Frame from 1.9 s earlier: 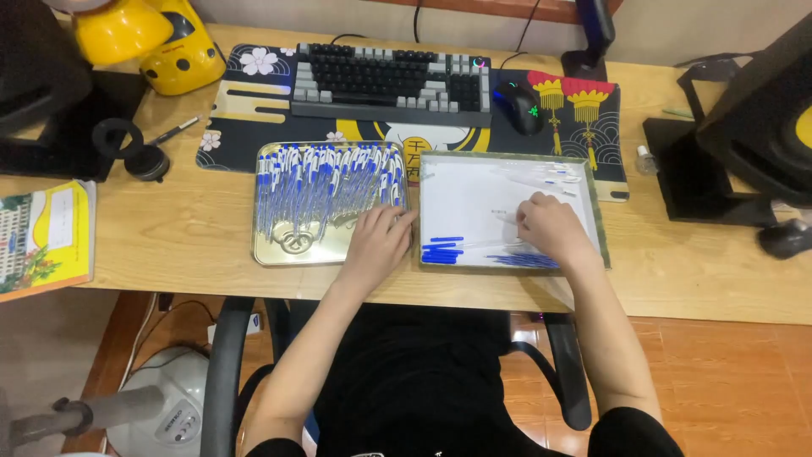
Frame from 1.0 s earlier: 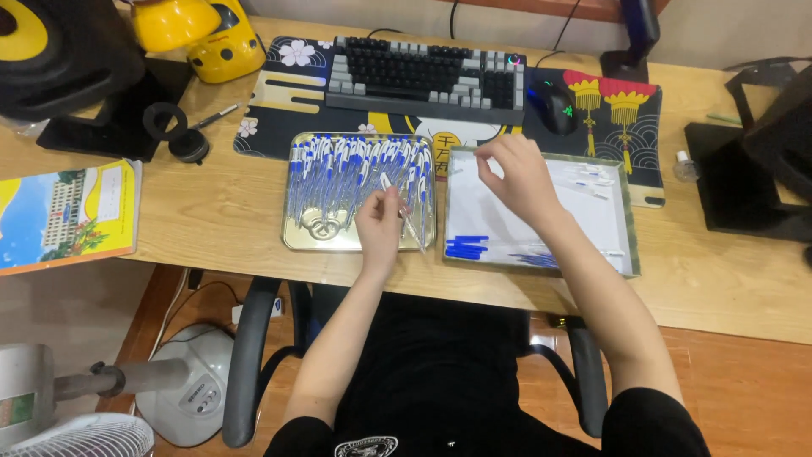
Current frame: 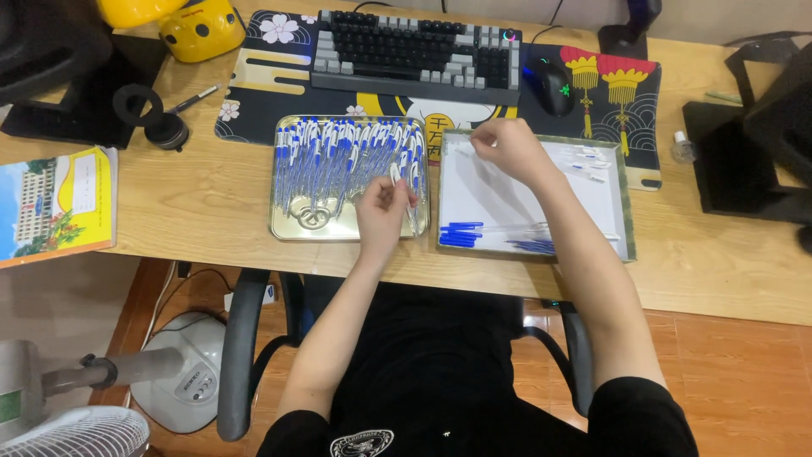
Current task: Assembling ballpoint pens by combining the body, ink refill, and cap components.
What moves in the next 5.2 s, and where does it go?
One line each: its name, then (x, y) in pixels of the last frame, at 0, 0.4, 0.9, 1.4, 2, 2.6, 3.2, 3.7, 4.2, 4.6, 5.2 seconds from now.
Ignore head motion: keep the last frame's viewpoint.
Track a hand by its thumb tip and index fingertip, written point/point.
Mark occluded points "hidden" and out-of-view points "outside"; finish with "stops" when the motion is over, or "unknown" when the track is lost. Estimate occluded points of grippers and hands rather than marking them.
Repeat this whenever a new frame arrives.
clear pen barrel with white clip: (405, 199) (419, 208) (439, 222) (444, 223) (402, 211) (412, 215) (424, 224) (421, 223) (418, 219) (413, 218) (412, 214)
blue ink refill: hidden hidden hidden hidden hidden hidden hidden hidden (554, 244) (538, 184) (498, 174)
small metal spring: (473, 143) (461, 186) (493, 197) (470, 204) hidden hidden hidden hidden hidden hidden hidden
left hand: (403, 181)/(405, 197) (453, 205)/(445, 177) (465, 215)/(463, 206) (465, 221)/(467, 206) (426, 207)/(424, 195) (439, 210)/(438, 199) (451, 220)/(449, 211) (447, 220)/(446, 209) (441, 217)/(441, 206) (436, 213)/(436, 203) (437, 210)/(435, 195)
right hand: (475, 146)/(471, 138) (465, 191)/(458, 185) (500, 197)/(494, 189) (474, 216)/(467, 200) (520, 230)/(521, 226) (455, 163)/(460, 164) (544, 246)/(540, 243) (542, 244)/(537, 240) (536, 245)/(535, 241) (534, 184)/(528, 168) (484, 177)/(476, 179)

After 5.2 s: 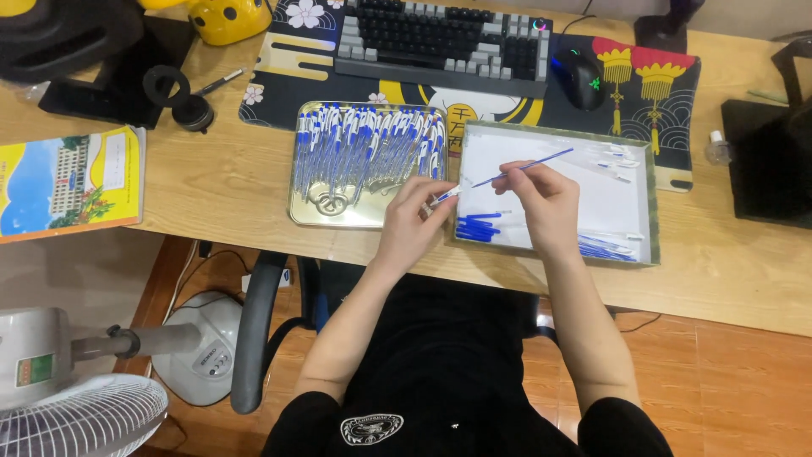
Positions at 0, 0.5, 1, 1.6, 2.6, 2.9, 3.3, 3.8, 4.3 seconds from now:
clear pen barrel with white clip: (430, 204) (434, 207) (427, 207) (423, 210) (434, 217) (444, 228) (447, 228) stops
blue ink refill: (521, 168) (480, 186) hidden hidden hidden hidden hidden hidden hidden
left hand: (456, 202)/(455, 186) (459, 204)/(458, 189) (452, 201)/(451, 189) (448, 204)/(448, 192) (457, 214)/(464, 197) (468, 226)/(479, 212) (468, 228)/(480, 216) (473, 234)/(487, 222) (470, 236)/(473, 208)
right hand: (507, 170)/(499, 171) (467, 197)/(462, 191) (510, 214)/(509, 210) (470, 147)/(468, 144) (486, 221)/(475, 212) (488, 220)/(479, 211) (491, 222)/(484, 216) (491, 229)/(481, 223) (487, 234)/(477, 228)

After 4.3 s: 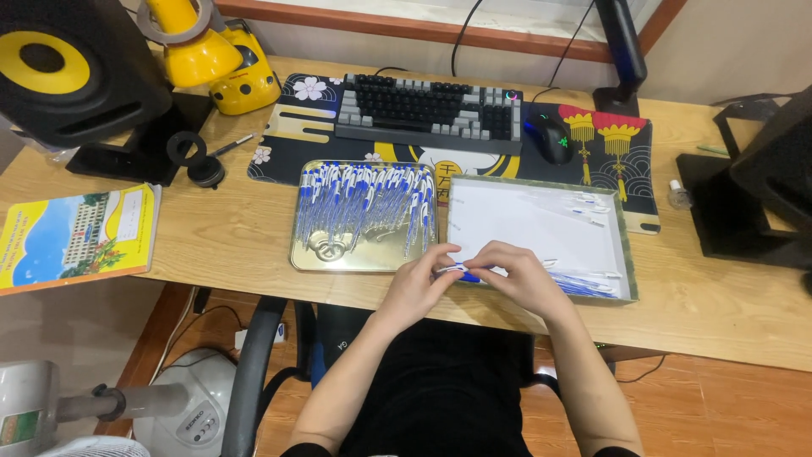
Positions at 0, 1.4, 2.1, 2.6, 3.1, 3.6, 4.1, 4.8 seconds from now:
clear pen barrel with white clip: (440, 270) (449, 259) (403, 237) (389, 237) (390, 237) (395, 246) (385, 241) (340, 193)
left hand: (457, 276)/(459, 250) (465, 265)/(463, 242) (435, 241)/(401, 246) (426, 236)/(394, 246) (422, 236)/(391, 251) (397, 232)/(395, 256) (388, 225)/(389, 245) (372, 186)/(353, 161)
right hand: (472, 273)/(463, 268) (502, 254)/(479, 209) (502, 231)/(526, 258) (491, 235)/(512, 267) (475, 244)/(499, 267) (477, 239)/(502, 258) (475, 238)/(500, 259) (507, 220)/(526, 238)

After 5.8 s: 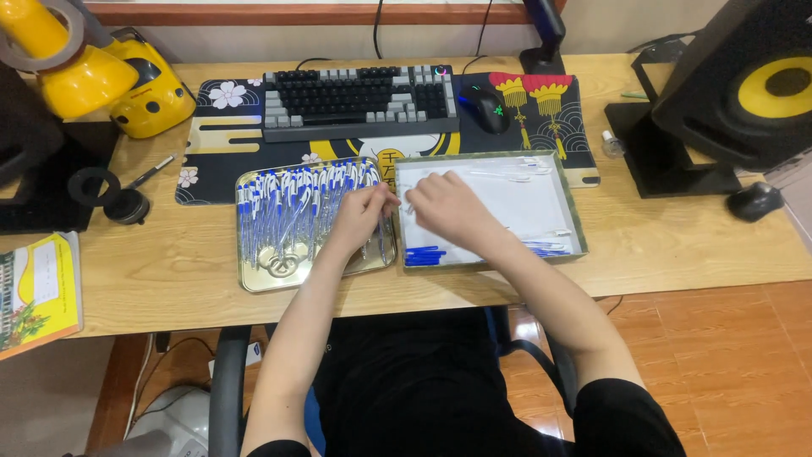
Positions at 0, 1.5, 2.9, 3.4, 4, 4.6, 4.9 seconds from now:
clear pen barrel with white clip: (383, 220) (387, 204) stops
small metal spring: (409, 208) (421, 189) (409, 193) (407, 191) (410, 193) hidden hidden
left hand: (384, 185)/(397, 206) (400, 203)/(400, 202) (401, 208)/(398, 201) (399, 207)/(395, 197) (396, 202)/(389, 192) stops
right hand: (421, 207)/(417, 201) (426, 185)/(424, 176) (414, 184)/(413, 178) (406, 189)/(406, 183) (411, 191)/(411, 185) (427, 201)/(423, 195) (490, 244)/(491, 246)

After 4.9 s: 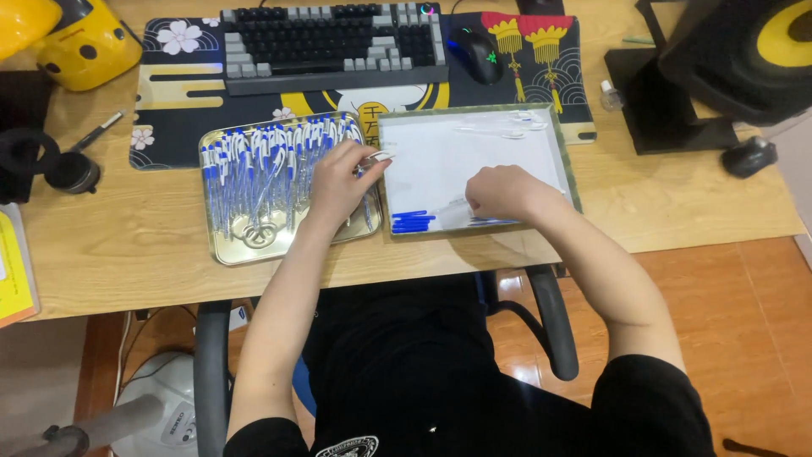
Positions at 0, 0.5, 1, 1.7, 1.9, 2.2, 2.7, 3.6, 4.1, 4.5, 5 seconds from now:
blue ink refill: hidden (505, 218) (477, 169) (439, 103) (420, 109) (392, 130) hidden hidden hidden hidden hidden
blue pen plunger cap: hidden hidden hidden hidden hidden hidden (404, 214) (407, 145) (408, 145) (398, 149) (402, 141)
left hand: (387, 163)/(379, 157) (389, 164)/(381, 158) (389, 168)/(379, 155) (375, 152)/(368, 145) (374, 152)/(367, 145) (375, 153)/(368, 145) (375, 151)/(366, 145) (378, 156)/(373, 149) (378, 158)/(373, 150) (379, 158)/(373, 151) (373, 154)/(369, 148)
right hand: (483, 208)/(484, 209) (493, 219)/(487, 217) (469, 158)/(460, 135) (417, 124)/(416, 111) (405, 118)/(405, 107) (385, 138)/(385, 131) (417, 217)/(410, 210) (410, 155)/(399, 133) (407, 152)/(398, 141) (404, 152)/(396, 148) (414, 143)/(412, 117)

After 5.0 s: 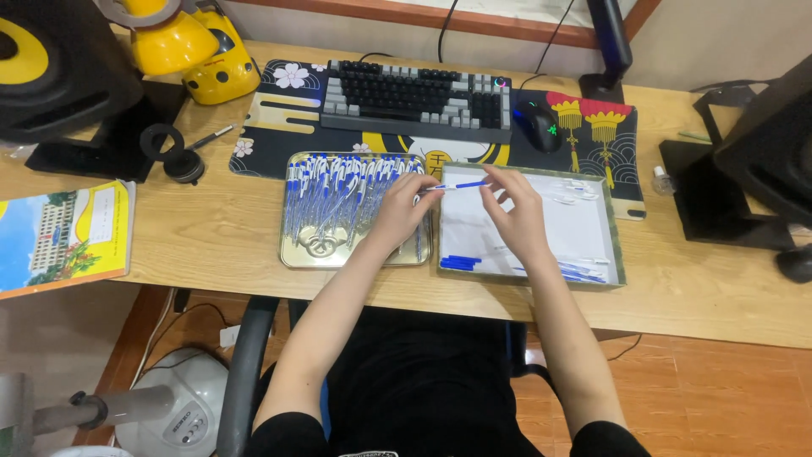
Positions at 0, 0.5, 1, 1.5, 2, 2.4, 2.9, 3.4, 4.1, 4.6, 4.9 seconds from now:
clear pen barrel with white clip: (426, 190) (429, 191) (429, 190) (430, 191) (429, 192) (427, 193) (428, 191) (427, 193) (430, 189) (428, 189) (398, 178)
left hand: (440, 193)/(438, 187) (441, 197)/(439, 183) (436, 195)/(441, 184) (435, 195)/(444, 184) (432, 198)/(431, 178) (434, 200)/(432, 190) (433, 196)/(427, 186) (435, 199)/(430, 180) (435, 196)/(427, 186) (434, 195)/(429, 187) (408, 184)/(398, 180)
right hand: (481, 189)/(483, 167) (468, 208)/(459, 187) (492, 201)/(482, 186) (482, 204)/(472, 184) (472, 212)/(462, 189) (477, 206)/(470, 184) (475, 209)/(463, 190) (470, 212)/(460, 190) (477, 207)/(465, 188) (486, 203)/(475, 186) (482, 205)/(472, 190)

